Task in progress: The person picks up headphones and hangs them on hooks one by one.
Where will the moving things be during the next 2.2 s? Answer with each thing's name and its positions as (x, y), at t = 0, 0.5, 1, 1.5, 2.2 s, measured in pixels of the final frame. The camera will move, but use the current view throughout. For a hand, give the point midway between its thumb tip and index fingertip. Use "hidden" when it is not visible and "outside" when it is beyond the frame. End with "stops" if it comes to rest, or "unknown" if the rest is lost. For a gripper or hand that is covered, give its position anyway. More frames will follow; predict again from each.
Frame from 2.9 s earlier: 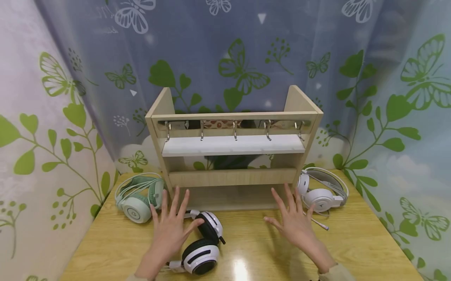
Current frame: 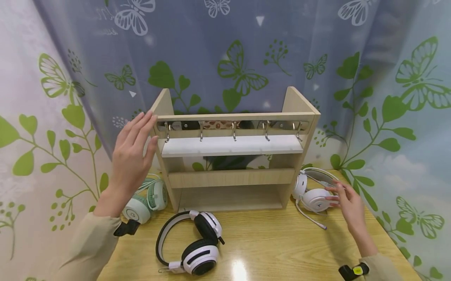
left hand: (160, 127) (174, 123) (177, 124) stops
right hand: (328, 180) (335, 181) (345, 181) (348, 181) (346, 188)

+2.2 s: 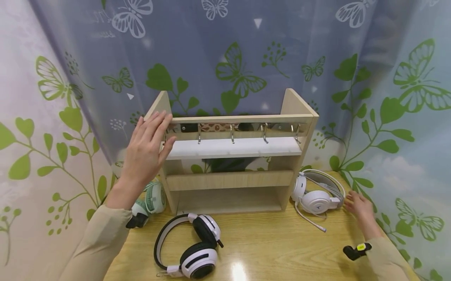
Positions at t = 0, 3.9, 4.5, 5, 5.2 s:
right hand: (345, 189) (343, 182) stops

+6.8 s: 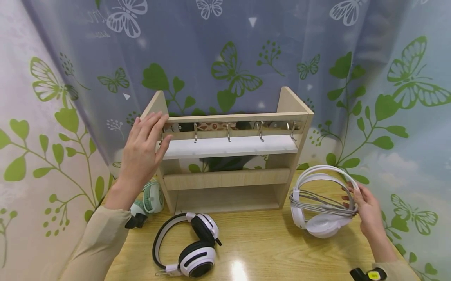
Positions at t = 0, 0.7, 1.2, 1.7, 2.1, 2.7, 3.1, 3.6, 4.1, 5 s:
white headset with gray cable: (323, 203) (324, 202) (323, 201) (321, 201) (320, 201) (316, 201) (314, 200) (312, 199) (310, 198) (307, 197)
right hand: (345, 182) (346, 180) (346, 179) (345, 178) (343, 178) (340, 177) (338, 176) (336, 175) (335, 174) (331, 172)

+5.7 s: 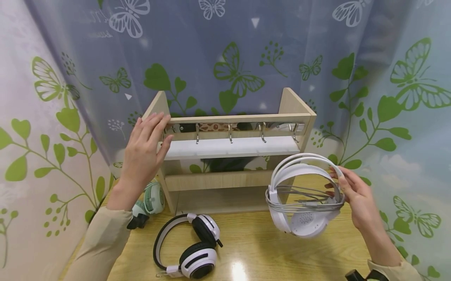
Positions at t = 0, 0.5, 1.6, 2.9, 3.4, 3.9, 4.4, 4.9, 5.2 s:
white headset with gray cable: (305, 196) (302, 195) (300, 188) (297, 181) (296, 180) (297, 179) (298, 176) stops
right hand: (329, 171) (326, 169) (326, 161) (319, 154) (318, 154) (317, 152) (318, 151) stops

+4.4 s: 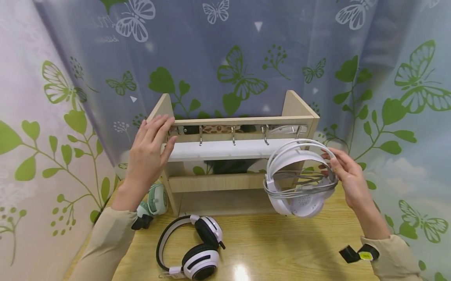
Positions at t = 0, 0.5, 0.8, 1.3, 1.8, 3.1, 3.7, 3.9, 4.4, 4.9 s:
right hand: (321, 153) (323, 152) (323, 152) (324, 153) (324, 154) (326, 157) (333, 153) (335, 152) (338, 147) (334, 139)

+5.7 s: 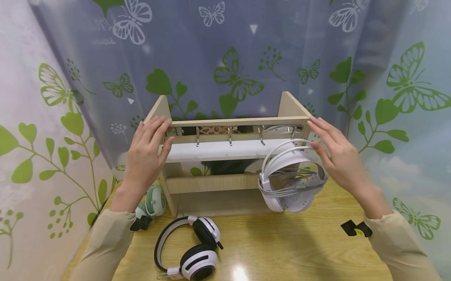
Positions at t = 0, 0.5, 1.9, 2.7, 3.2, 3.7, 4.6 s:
right hand: (305, 133) (297, 125) (292, 126) (292, 126) unknown

